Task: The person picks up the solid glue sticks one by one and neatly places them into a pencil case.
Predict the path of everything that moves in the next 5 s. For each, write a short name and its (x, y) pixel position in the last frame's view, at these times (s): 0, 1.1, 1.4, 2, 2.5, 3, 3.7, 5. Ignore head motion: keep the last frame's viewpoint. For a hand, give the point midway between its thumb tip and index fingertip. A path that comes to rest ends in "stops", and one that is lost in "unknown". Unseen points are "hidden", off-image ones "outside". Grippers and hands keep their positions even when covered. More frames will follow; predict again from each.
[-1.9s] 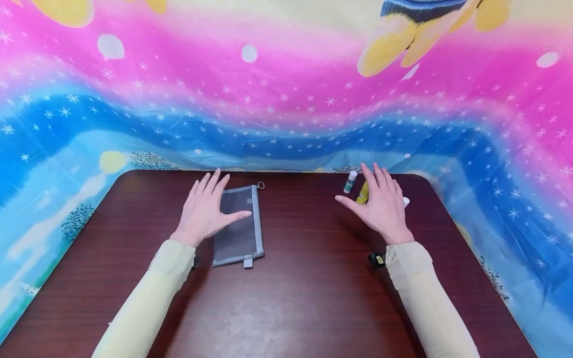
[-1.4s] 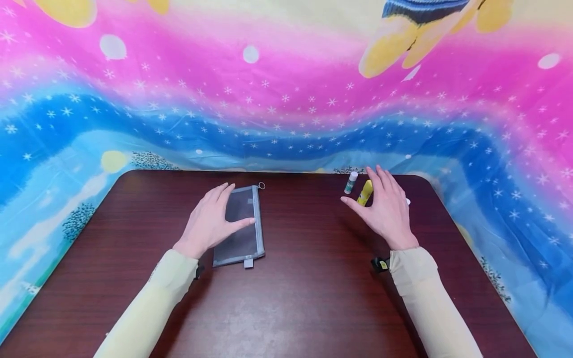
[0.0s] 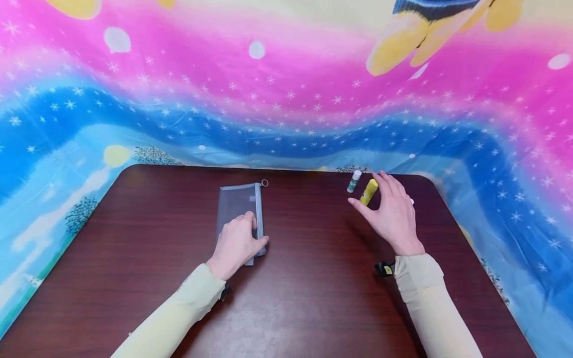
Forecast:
white and green glue stick: (404, 207) (404, 207) (404, 207) (404, 207) (404, 207) (404, 207) (401, 206) (388, 178)
left hand: (263, 235) (253, 231) (252, 230) (255, 233) (254, 222) (246, 215) (247, 215) (251, 216)
right hand: (366, 188) (386, 183) (398, 181) (415, 183) (417, 194) (407, 206) (405, 208) (395, 183)

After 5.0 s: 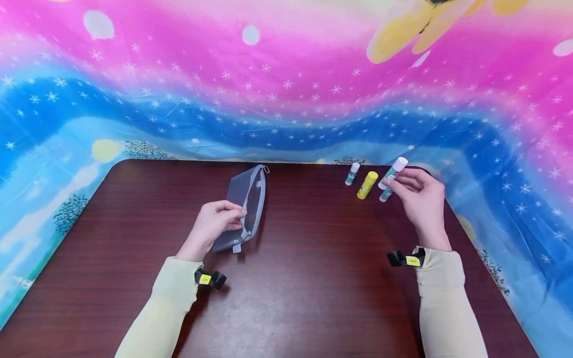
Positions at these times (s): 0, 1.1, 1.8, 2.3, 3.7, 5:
gray mesh zipper pencil case: (243, 207) (248, 207) (237, 216) (262, 209) (256, 207) (255, 211)
white and green glue stick: (392, 173) (351, 170) (341, 171) (332, 174) (288, 184) (275, 195)
left hand: (248, 212) (252, 212) (252, 217) (256, 217) (260, 215) (263, 217)
right hand: (395, 176) (355, 171) (345, 173) (336, 175) (291, 186) (279, 195)

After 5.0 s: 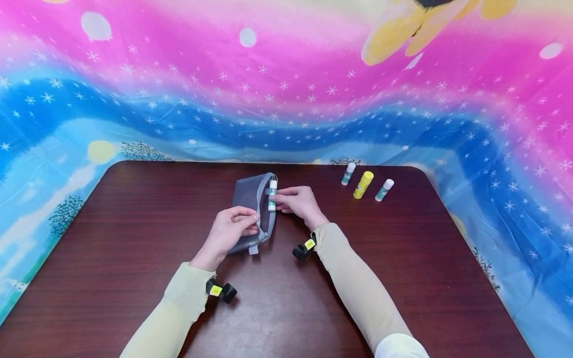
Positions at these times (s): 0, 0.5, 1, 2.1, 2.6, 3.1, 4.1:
white and green glue stick: (272, 195) (239, 199) (239, 198) hidden hidden hidden hidden
left hand: (260, 217) (259, 215) (259, 214) (244, 211) stops
right hand: (276, 195) (276, 192) (288, 184) (329, 170) (354, 164) (373, 164) (396, 171)

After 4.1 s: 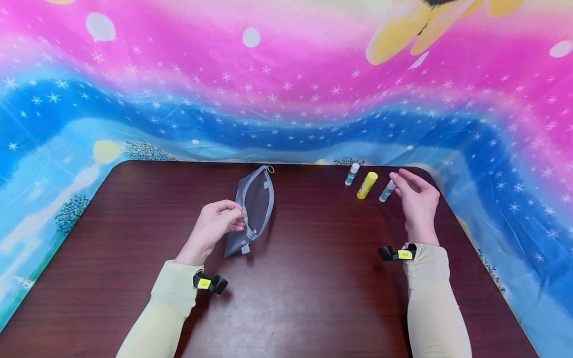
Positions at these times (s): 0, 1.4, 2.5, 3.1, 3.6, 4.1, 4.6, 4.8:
white and green glue stick: (388, 191) (388, 191) (391, 188) (392, 186) (391, 183) (390, 181) (388, 178) (384, 178)
right hand: (400, 171) (392, 190) (394, 190) (393, 188) (393, 185) (392, 182) (388, 179) (386, 179)

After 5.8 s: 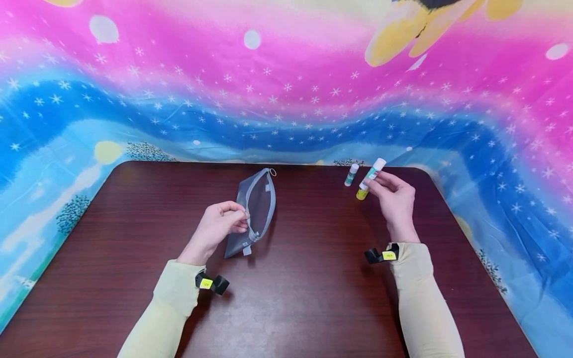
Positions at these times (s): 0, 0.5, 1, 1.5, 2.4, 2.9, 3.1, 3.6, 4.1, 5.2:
white and green glue stick: (372, 174) (362, 173) (351, 176) (338, 178) (318, 179) (303, 181) (296, 184) (283, 190) (275, 196) hidden
right hand: (373, 176) (363, 175) (353, 178) (340, 181) (321, 181) (305, 182) (299, 184) (285, 191) (276, 196) (279, 193)

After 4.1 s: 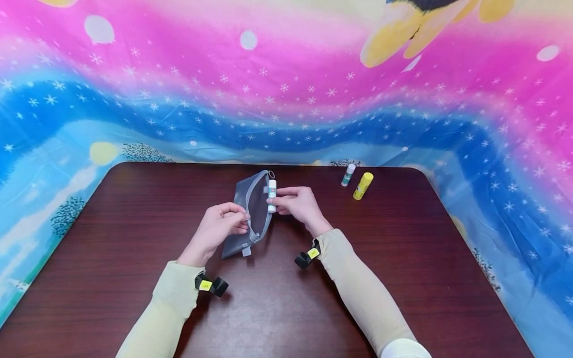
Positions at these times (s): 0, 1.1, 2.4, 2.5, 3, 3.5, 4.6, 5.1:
right hand: (274, 197) (276, 193) (303, 174) (305, 173) (315, 170) (328, 169) (356, 166) (370, 168)

